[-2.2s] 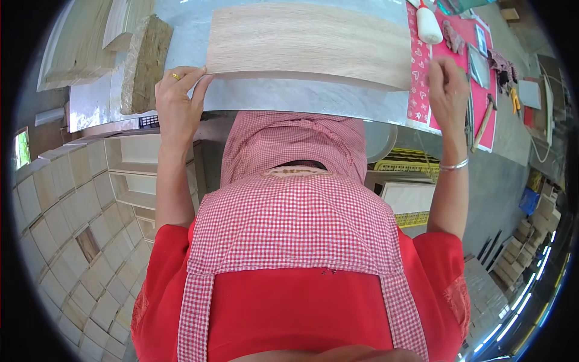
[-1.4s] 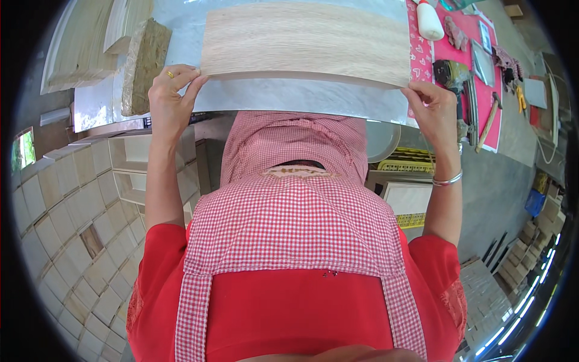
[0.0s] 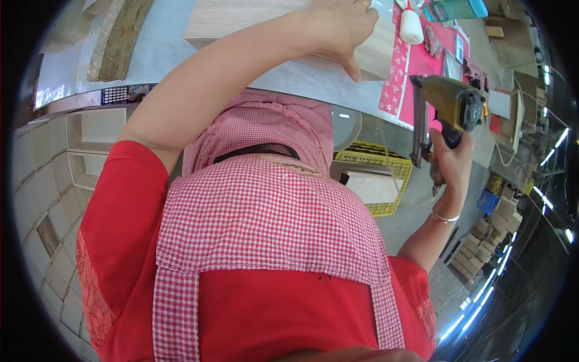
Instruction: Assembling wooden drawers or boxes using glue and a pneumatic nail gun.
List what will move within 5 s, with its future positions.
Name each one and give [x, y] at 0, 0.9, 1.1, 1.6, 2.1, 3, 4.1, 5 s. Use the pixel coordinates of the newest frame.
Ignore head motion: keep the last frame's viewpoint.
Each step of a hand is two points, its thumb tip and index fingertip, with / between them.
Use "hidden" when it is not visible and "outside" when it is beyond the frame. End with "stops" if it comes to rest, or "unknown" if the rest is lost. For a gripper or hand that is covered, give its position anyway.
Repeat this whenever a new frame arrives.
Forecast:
open wooden box: [289, 20] [292, 28] [292, 29] [304, 30] [303, 30] [282, 20] [274, 8] [344, 44]
pneumatic nail gun: [448, 107] [438, 105] [437, 102] [408, 91] [405, 84] [285, 58] [382, 67] [412, 133]
left hand: [345, 59]/[359, 4] [351, 67]/[368, 16] [334, 70]/outside [265, 54]/[271, 10] [272, 56]/outside [245, 52]/outside [269, 104]/[233, 49] outside
right hand: [434, 129]/[439, 130] [420, 134]/[426, 135] [420, 130]/[428, 127] [397, 122]/[406, 112] [397, 111]/[403, 112] [320, 99]/[335, 82] [376, 109]/[394, 89] [392, 155]/[402, 142]

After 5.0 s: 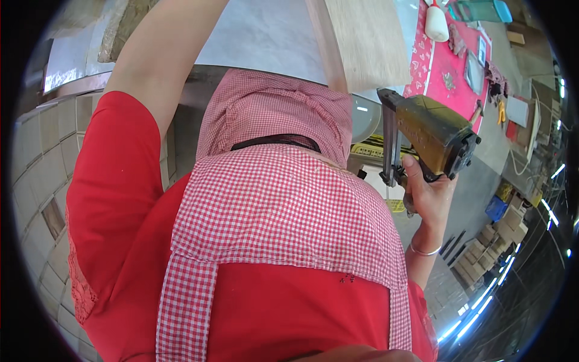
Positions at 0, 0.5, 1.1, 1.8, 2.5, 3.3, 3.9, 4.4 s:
open wooden box: [362, 36] [363, 40] [363, 44] [325, 13] [341, 17] [363, 24] [360, 18] [364, 14]
pneumatic nail gun: [430, 134] [441, 130] [440, 125] [466, 140] [467, 117] [463, 99] [457, 91] [463, 88]
left hand: outside outside outside [379, 63]/[389, 2] unknown
right hand: [407, 155]/[419, 142] [417, 155]/[427, 139] [420, 148]/[426, 141] [446, 150]/[447, 152] [447, 130]/[448, 138] [439, 125]/[444, 127] [429, 121]/[436, 116] [430, 128]/[439, 107]

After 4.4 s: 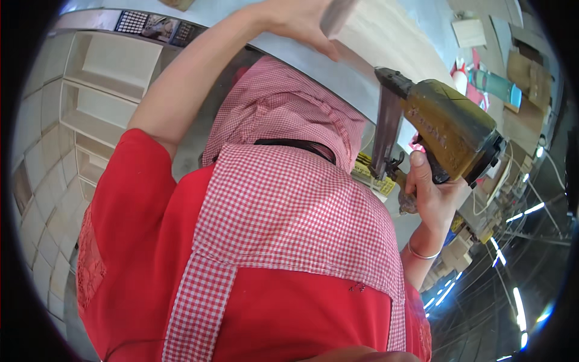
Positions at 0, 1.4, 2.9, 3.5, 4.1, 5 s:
open wooden box: [389, 45] [375, 36] [343, 51] [322, 35] [138, 84] [111, 142]
pneumatic nail gun: [445, 129] [450, 63] [460, 151] [433, 134] [432, 124] [420, 128]
left hand: [339, 57]/outside [343, 62]/outside [247, 36]/[272, 71] [274, 39]/[263, 39] [134, 129]/[131, 119] [117, 160]/[119, 158]
right hand: [412, 151]/[421, 136] [421, 93]/[432, 83] [449, 160]/[464, 156] [425, 143]/[439, 144] [429, 122]/[428, 130] [407, 115]/[399, 126]

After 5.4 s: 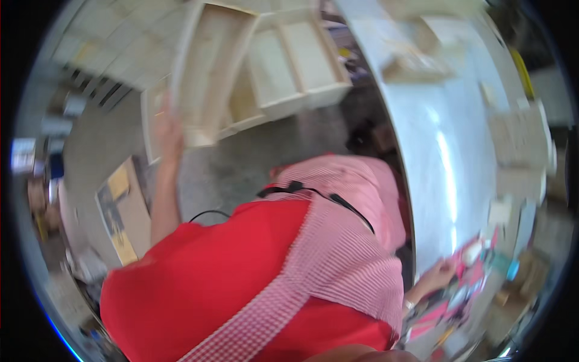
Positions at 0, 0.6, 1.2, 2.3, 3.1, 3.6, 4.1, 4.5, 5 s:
open wooden box: [212, 72] [464, 211] [466, 248] [448, 191] [445, 190] [451, 188] [322, 104] [215, 92] [234, 79]
pneumatic nail gun: [445, 276] [444, 281] [444, 288] [465, 287] [471, 281] [455, 301] [438, 287] stops
left hand: [178, 111]/[173, 97] [443, 147]/[460, 159] [432, 206]/[477, 205] [440, 231]/[476, 209] [439, 233]/[480, 209] [444, 189]/[478, 186] [296, 17]/[297, 10] [208, 90]/[209, 87] [225, 79]/[224, 78]
right hand: [442, 258]/[445, 262] [428, 288]/[434, 299] [430, 294]/[434, 300] [449, 294]/[460, 291] [455, 289]/[463, 287] [445, 301]/[451, 304] [432, 290]/[440, 291] [437, 290]/[454, 292] [442, 298]/[447, 306]

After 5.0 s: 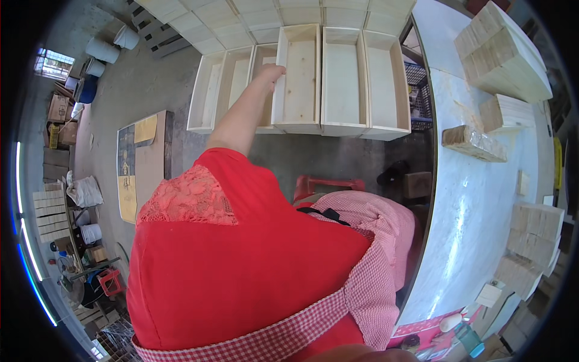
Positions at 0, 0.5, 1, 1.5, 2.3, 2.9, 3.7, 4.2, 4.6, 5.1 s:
small square wooden panel: [489, 295] [489, 295] [489, 295] [486, 296] [456, 308] [444, 312] [436, 287] [450, 268] [451, 266] [454, 270]
long wooden board: hidden hidden [515, 112] [515, 112] [513, 107] [505, 163] [466, 164] [478, 219] stops
left hand: [285, 72]/[284, 71] [239, 72]/[242, 70] [405, 111]/[398, 116] [444, 139]/[431, 148] [505, 120]/[502, 95] [514, 128]/[510, 127] [434, 226]/[462, 229] [446, 265]/[474, 267] unknown
right hand: [403, 353]/[404, 361] [423, 325]/[423, 325] [466, 293]/[457, 301] [484, 282]/[476, 306] [448, 296]/[457, 315] [435, 298]/[446, 317] [419, 279]/[447, 284] [434, 258]/[462, 262] stops

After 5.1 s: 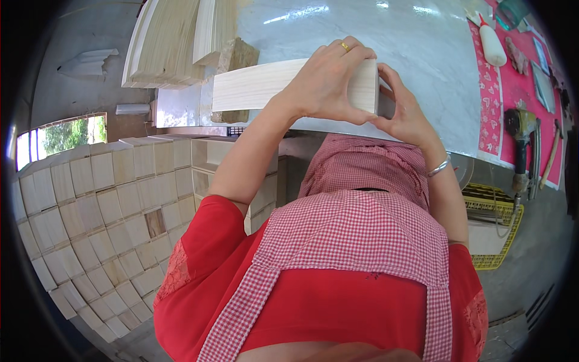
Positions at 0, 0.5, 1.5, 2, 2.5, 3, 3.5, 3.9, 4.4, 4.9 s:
pneumatic nail gun: [521, 130] [521, 130] [521, 130] [521, 130] [521, 130] [521, 130] [521, 125] [503, 123] [365, 129] [358, 123]
small square wooden panel: [380, 91] [382, 91] [377, 86] [375, 85] [377, 94] [378, 102] [379, 110] [373, 109] [387, 92] [383, 88]
long wooden board: [291, 86] [292, 85] [295, 85] [297, 81] [293, 83] [290, 84] [294, 77] [303, 73] [311, 72] [308, 76]
right hand: [372, 117]/[377, 65] [373, 117]/[377, 64] [375, 166]/[379, 109] [384, 160]/[386, 118] [515, 54]/[517, 53] [531, 92]/[543, 92] [526, 139]/[535, 130] [520, 143]/[525, 126] [457, 130]/[459, 94] [453, 128]/[454, 92]

